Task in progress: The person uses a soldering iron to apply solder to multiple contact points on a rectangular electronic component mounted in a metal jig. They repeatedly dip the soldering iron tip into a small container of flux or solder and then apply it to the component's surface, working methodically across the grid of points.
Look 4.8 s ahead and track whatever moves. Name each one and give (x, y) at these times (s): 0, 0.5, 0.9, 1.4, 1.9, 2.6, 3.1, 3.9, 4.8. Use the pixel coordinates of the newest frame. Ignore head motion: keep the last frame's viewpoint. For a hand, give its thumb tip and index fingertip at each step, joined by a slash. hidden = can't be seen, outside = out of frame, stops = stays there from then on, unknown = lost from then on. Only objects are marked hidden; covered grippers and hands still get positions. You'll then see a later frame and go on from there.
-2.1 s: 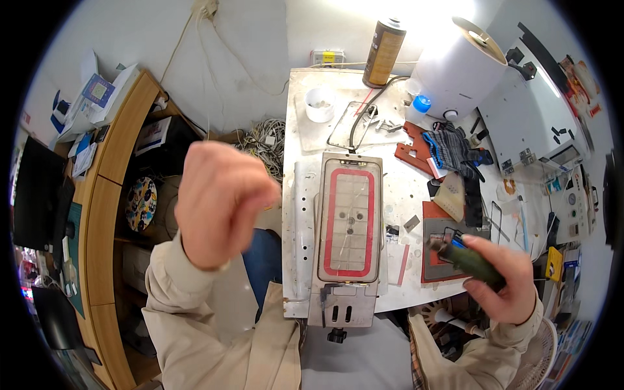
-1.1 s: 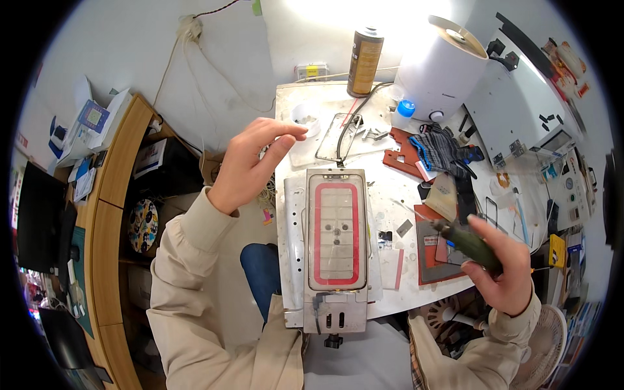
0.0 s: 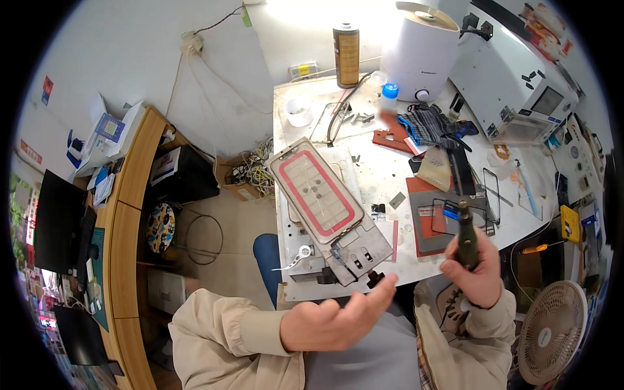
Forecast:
green rotary tool with thin metal rod: (467, 240) (431, 227) (450, 184) (452, 197) (449, 200) (450, 208) (449, 216) (425, 289) (448, 210)
metal jig plate with red gasket and glass panel: (329, 209) (331, 205) (333, 193) stops
left hand: (363, 310)/(370, 295) (307, 268)/(310, 249) (336, 266)/(328, 209) (347, 269)/(341, 216) (348, 269)/(341, 216) unknown
right hand: (435, 268)/(448, 253) (399, 256)/(408, 238) (443, 210)/(442, 169) (481, 204)/(454, 177) (480, 206)/(451, 179) (477, 209)/(452, 187) (477, 216)/(452, 197) (441, 307)/(424, 267) (470, 226)/(453, 193)

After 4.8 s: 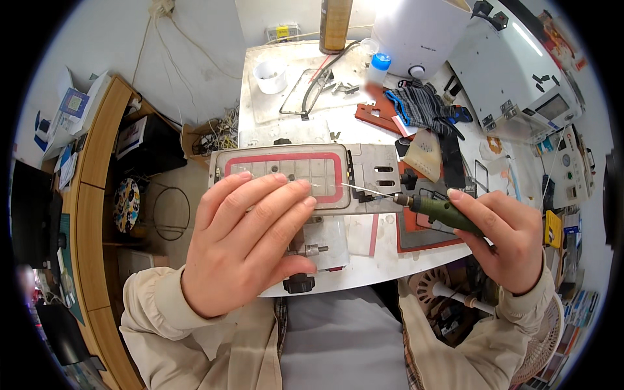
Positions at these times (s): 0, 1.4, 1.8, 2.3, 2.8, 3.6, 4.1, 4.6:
green rotary tool with thin metal rod: (444, 212) (432, 252) (464, 236) (485, 217) (496, 213) (442, 201) (412, 159) (411, 177)
metal jig plate with red gasket and glass panel: (304, 179) (304, 179) (304, 179) (304, 179) (304, 179) (287, 177) (285, 168) (285, 168)
left hand: (321, 274)/(301, 205) (315, 243)/(326, 222) (223, 117)/(223, 118) (268, 68)/(274, 64) (377, 104)/(385, 108) (316, 49)/(317, 91) (251, 255)/(276, 192) (250, 261)/(277, 196)
right hand: (466, 231)/(455, 194) (445, 269)/(437, 233) (456, 261)/(460, 214) (474, 239)/(485, 201) (482, 232)/(495, 195) (445, 224)/(446, 180) (432, 181)/(412, 137) (429, 197)/(410, 158)

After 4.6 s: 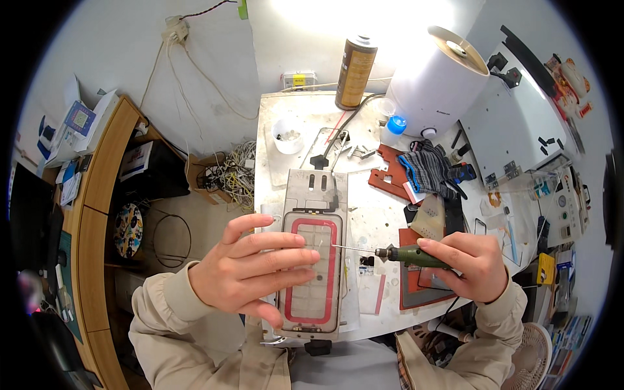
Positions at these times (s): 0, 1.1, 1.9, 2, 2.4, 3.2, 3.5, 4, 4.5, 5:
green rotary tool with thin metal rod: (419, 256) (428, 276) (427, 267) (433, 267) (420, 279) (416, 295) (415, 301) (416, 306) (402, 311) (422, 280)
left hand: (284, 337)/(302, 273) (327, 283)/(331, 255) (282, 125)/(277, 124) (286, 123)/(284, 119) (274, 164)/(279, 156) (290, 342)/(298, 290) (292, 344)/(298, 290) (299, 340)/(299, 288) (321, 316)/(323, 305) (276, 123)/(269, 123)
right hand: (433, 271)/(421, 243) (433, 290)/(430, 261) (432, 290)/(432, 251) (435, 288)/(436, 250) (434, 290)/(426, 263) (431, 306)/(420, 282) (430, 310)/(420, 290) (429, 313)/(422, 292) (415, 326)/(410, 297) (428, 301)/(427, 263)

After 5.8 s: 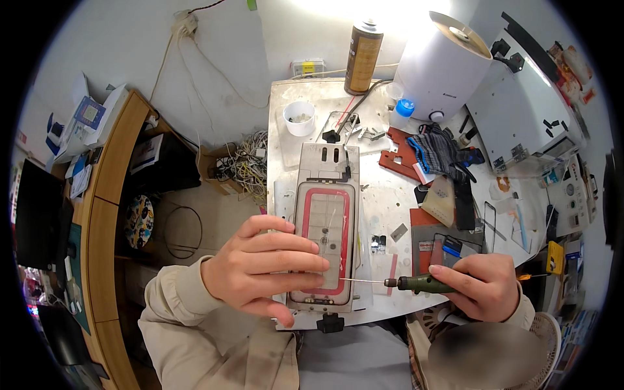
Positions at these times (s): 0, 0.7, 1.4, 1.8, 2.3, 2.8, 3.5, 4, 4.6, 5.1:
green rotary tool with thin metal rod: (427, 284) (426, 296) (424, 294) (426, 288) (418, 283) (461, 250) (433, 228) (429, 228) (425, 234) (423, 253)
left hand: (296, 331)/(311, 280) (305, 330)/(315, 276) (323, 307)/(314, 272) (338, 293)/(337, 270) (312, 262)/(326, 255) (283, 118)/(273, 118) (302, 111)/(302, 108) (294, 295)/(310, 245) stops
right hand: (449, 291)/(434, 270) (440, 309)/(431, 281) (432, 308)/(427, 278) (431, 305)/(430, 271) (423, 309)/(419, 262) (456, 278)/(453, 233) (446, 253)/(438, 209) (442, 249)/(432, 209) (439, 255)/(429, 215) (436, 269)/(427, 237)

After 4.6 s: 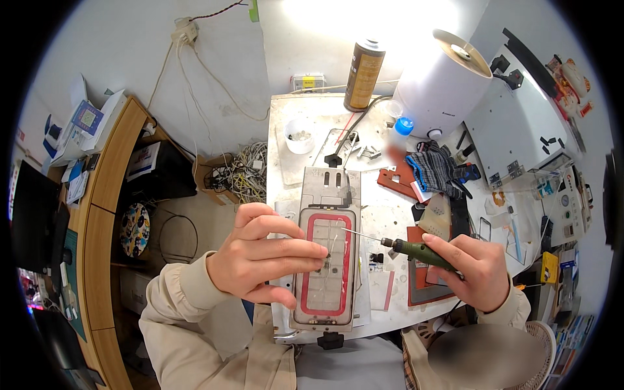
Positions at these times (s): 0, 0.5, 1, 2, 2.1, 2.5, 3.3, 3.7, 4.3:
green rotary tool with thin metal rod: (422, 253) (420, 272) (424, 273) (425, 243) (424, 243) (420, 245) (420, 251) (418, 259) (414, 257)
left hand: (301, 313)/(308, 265) (301, 315)/(308, 263) (324, 284)/(322, 259) (307, 276)/(300, 265) (306, 276)/(299, 266) (305, 276)/(298, 267) (307, 275)/(301, 266) (308, 275)/(310, 262) (308, 276)/(310, 262)
right hand: (435, 273)/(427, 237) (432, 287)/(424, 257) (432, 292)/(429, 255) (438, 261)/(430, 225) (437, 260)/(429, 225) (434, 261)/(425, 228) (432, 269)/(424, 234) (432, 276)/(423, 241) (427, 276)/(418, 240)

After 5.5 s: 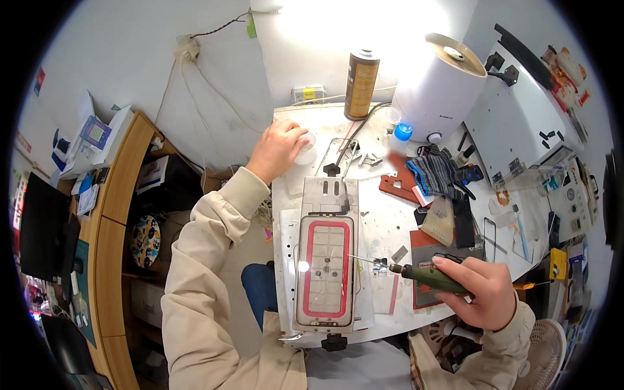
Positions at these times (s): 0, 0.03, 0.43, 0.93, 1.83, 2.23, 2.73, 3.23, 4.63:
green rotary tool with thin metal rod: (434, 279) (432, 277) (419, 267) (416, 273) (418, 291) (420, 299) (420, 297) (416, 303) (421, 274)
left hand: (301, 139)/(305, 136) (303, 141)/(306, 137) (301, 167)/(302, 163) (304, 310)/(309, 275) (307, 309)/(310, 272) (310, 304)/(307, 273) (337, 312)/(350, 277) (337, 305)/(345, 288) (302, 183)/(306, 177)
right hand: (440, 298)/(437, 261) (439, 297)/(436, 259) (432, 284)/(424, 249) (431, 289)/(421, 256) (431, 309)/(425, 277) (433, 312)/(427, 284) (432, 312)/(427, 280) (425, 322)/(421, 286) (434, 290)/(426, 256)

